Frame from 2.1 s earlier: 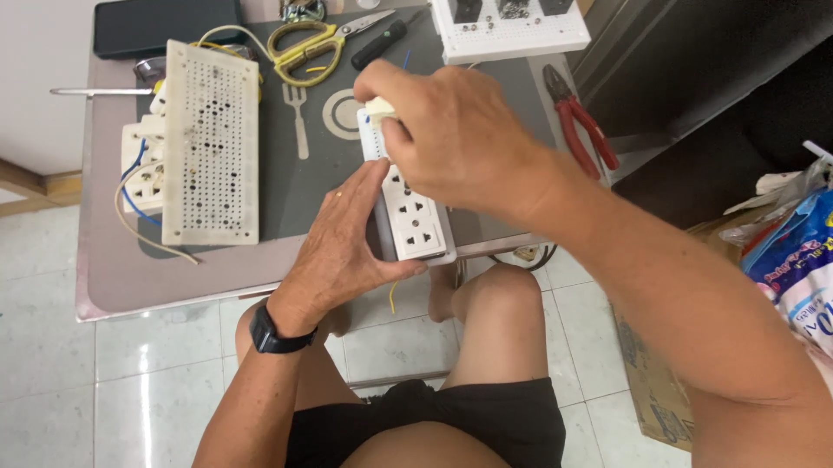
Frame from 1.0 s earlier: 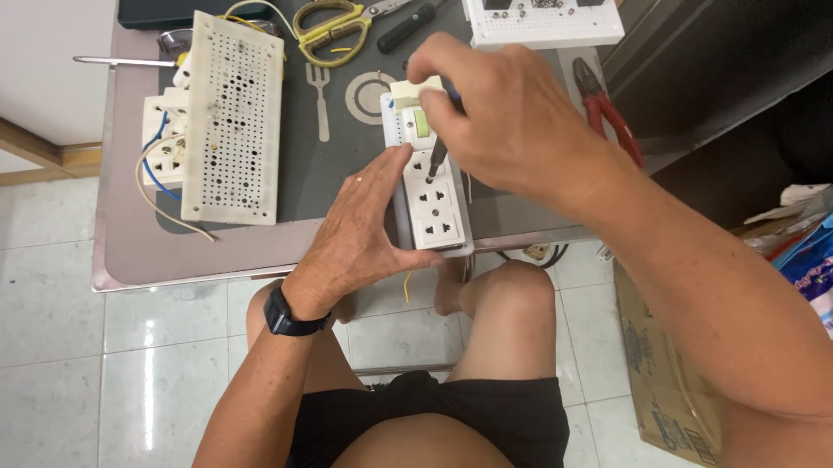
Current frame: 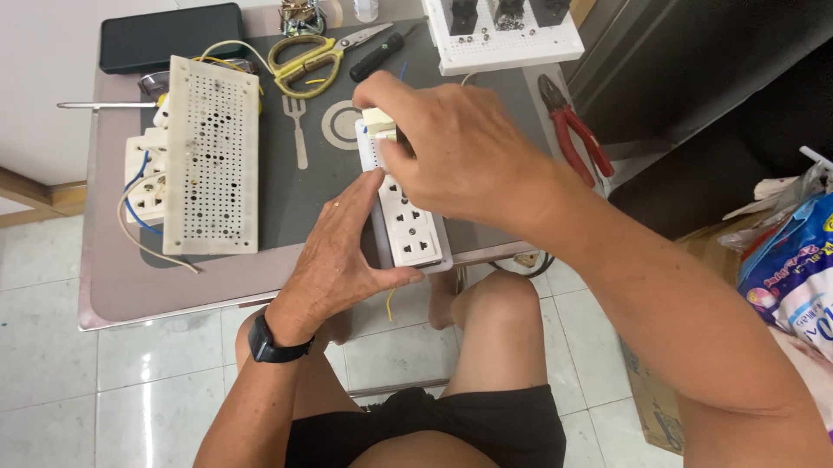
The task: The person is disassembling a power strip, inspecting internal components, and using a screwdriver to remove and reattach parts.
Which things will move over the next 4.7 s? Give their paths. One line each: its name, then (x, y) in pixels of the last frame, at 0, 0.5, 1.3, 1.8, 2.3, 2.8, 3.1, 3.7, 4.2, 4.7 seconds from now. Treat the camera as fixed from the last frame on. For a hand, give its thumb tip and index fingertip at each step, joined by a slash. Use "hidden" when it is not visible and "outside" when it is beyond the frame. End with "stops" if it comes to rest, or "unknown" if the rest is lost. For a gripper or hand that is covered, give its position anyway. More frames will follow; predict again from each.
dark screwdriver with blue cap: (405, 146) (406, 171) (398, 165) (414, 193) (422, 194) hidden hidden hidden hidden hidden
right hand: (388, 139)/(377, 105) (401, 127)/(380, 108) (402, 147)/(355, 116) (409, 169)/(382, 137) (409, 149)/(415, 142) (381, 185)/(356, 173) (374, 152)/(347, 169) (398, 148)/(362, 173) (411, 140)/(385, 176) (355, 165)/(368, 143)

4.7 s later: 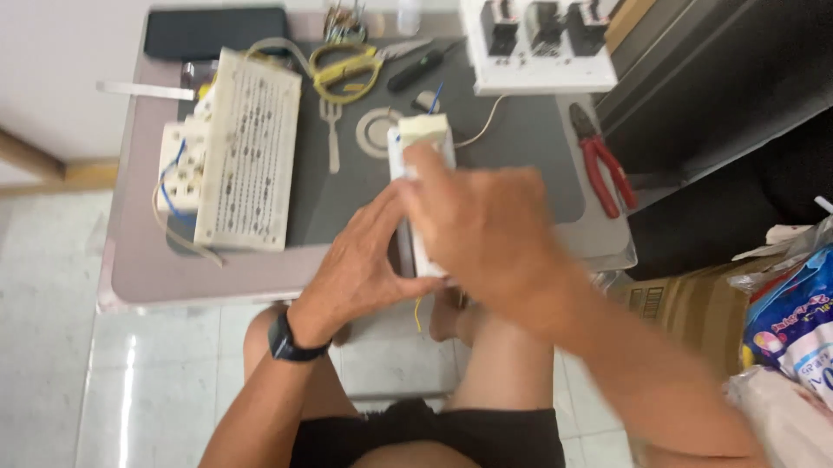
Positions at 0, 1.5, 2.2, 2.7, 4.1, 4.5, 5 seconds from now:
dark screwdriver with blue cap: hidden (450, 219) (451, 225) (454, 231) (447, 226) (458, 217) (455, 195)
right hand: (404, 179)/(420, 160) (428, 202)/(427, 177) (450, 211)/(405, 194) (457, 229)/(390, 207) (454, 226)/(388, 203) (455, 215)/(420, 180) (461, 173)/(447, 143)

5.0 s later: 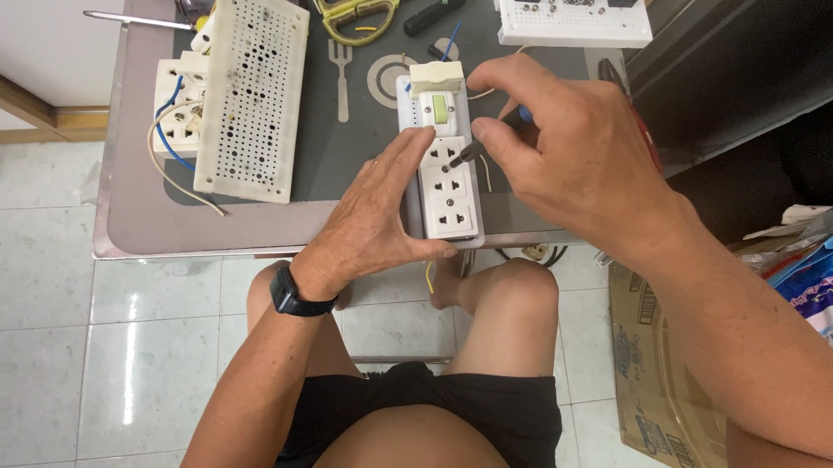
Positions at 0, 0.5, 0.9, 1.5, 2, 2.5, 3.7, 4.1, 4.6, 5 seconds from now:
dark screwdriver with blue cap: (479, 146) (466, 143) (462, 140) (472, 133) (471, 130) (457, 147) (560, 122) (504, 358) (496, 356) (493, 356)
white three-outlet socket cover: (448, 186) (448, 186) (448, 186) (448, 186) (448, 186) (448, 186) (400, 101) (521, 109) (596, 84) (585, 82)
left hand: (454, 255)/(431, 129) (452, 249)/(440, 127) (452, 250)/(438, 129) (452, 242)/(433, 125) (464, 242)/(455, 124) (469, 239)/(450, 124) (415, 167)/(383, 9) (535, 164)/(537, 54) (604, 132)/(599, 69) (580, 103)/(593, 26)
right hand: (487, 121)/(474, 85) (474, 111)/(436, 86) (471, 104)/(440, 75) (474, 90)/(459, 74) (475, 117)/(435, 76) (462, 91)/(437, 71) (581, 119)/(569, 112) (530, 340)/(512, 351) (504, 341)/(502, 342) (517, 326)/(494, 334)

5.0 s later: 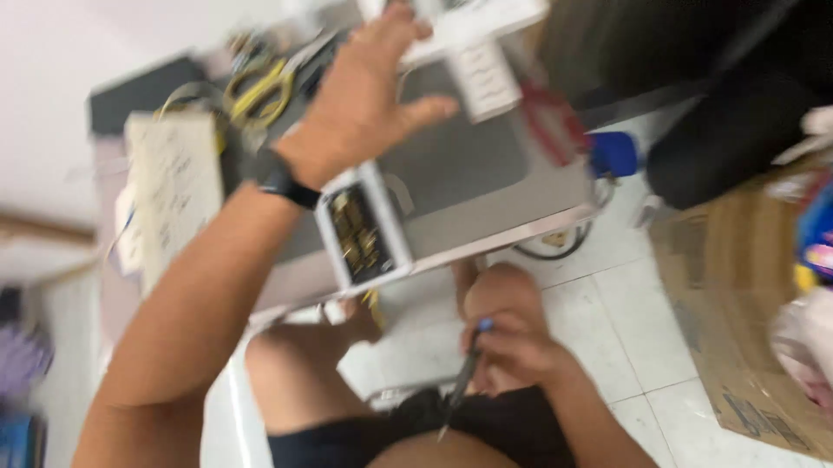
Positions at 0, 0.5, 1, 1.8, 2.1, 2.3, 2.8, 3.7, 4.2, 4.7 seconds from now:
dark screwdriver with blue cap: (465, 374) (449, 312) (303, 217) (293, 250) (304, 224) (311, 207) (327, 229) (324, 217) (333, 225) hidden
left hand: (449, 111)/(426, 39) (369, 296)/(303, 200) (367, 298)/(304, 205) (366, 297)/(305, 203) (366, 295)/(306, 199) (367, 294)/(307, 202) (366, 296)/(308, 203) (357, 279)/(307, 205) (354, 244)/(351, 237) (366, 246)/(356, 250)
right hand: (481, 339)/(465, 351) (461, 293)/(447, 291) (299, 140)/(300, 187) (276, 196)/(281, 223) (244, 196)/(273, 232) (266, 185)/(283, 172) (331, 215)/(292, 198) (307, 212)/(283, 182) (323, 222)/(284, 199) (298, 213)/(302, 206)

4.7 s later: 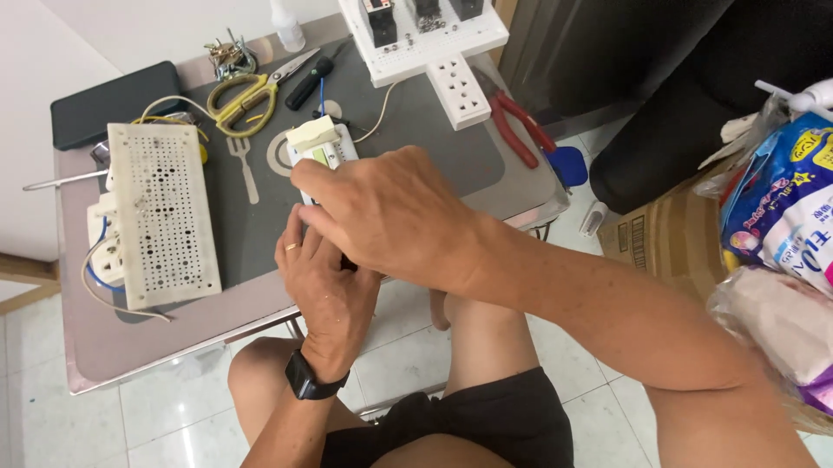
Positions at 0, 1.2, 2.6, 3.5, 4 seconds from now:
left hand: (366, 237)/(357, 242) (356, 239)/(347, 251) (357, 239)/(345, 252) (365, 218)/(350, 242) (406, 99)/(386, 113)
right hand: (314, 198)/(319, 192) (330, 206)/(310, 194) (349, 198)/(320, 195) (462, 303)/(451, 297) (455, 300)/(449, 304)

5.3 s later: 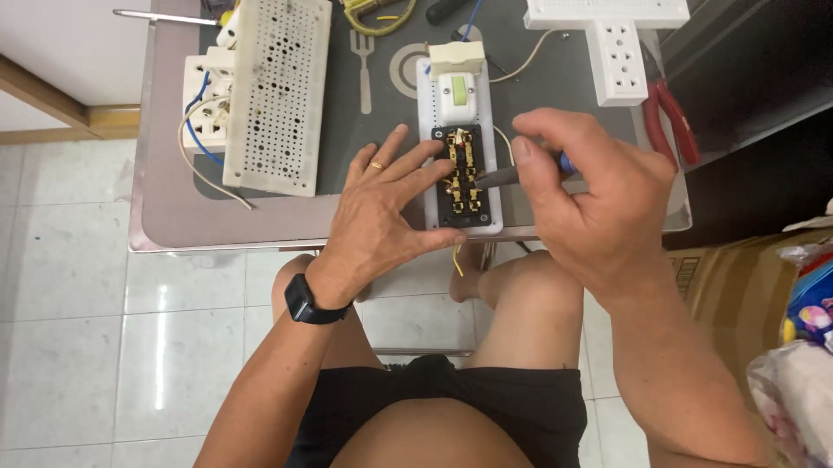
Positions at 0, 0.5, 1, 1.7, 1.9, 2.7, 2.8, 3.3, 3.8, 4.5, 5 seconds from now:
dark screwdriver with blue cap: (517, 174) (481, 159) (481, 143) hidden hidden hidden hidden hidden hidden hidden hidden
left hand: (462, 241)/(449, 165) (462, 235)/(450, 164) (461, 235)/(451, 165) (462, 235)/(451, 167) (462, 234)/(453, 166) (454, 219)/(439, 180) (454, 218)/(439, 182) (456, 218)/(446, 181) (463, 218)/(448, 190) (458, 217)/(446, 182) (447, 191)/(430, 206)
right hand: (527, 138)/(525, 127) (467, 123)/(473, 118) (467, 124)/(448, 124) (450, 124)/(439, 114) (469, 137)/(419, 99) (462, 129)/(445, 116) (475, 130)/(443, 119) (457, 139)/(431, 110) (470, 119)/(432, 109) (477, 132)/(439, 91) (458, 147)/(425, 99)

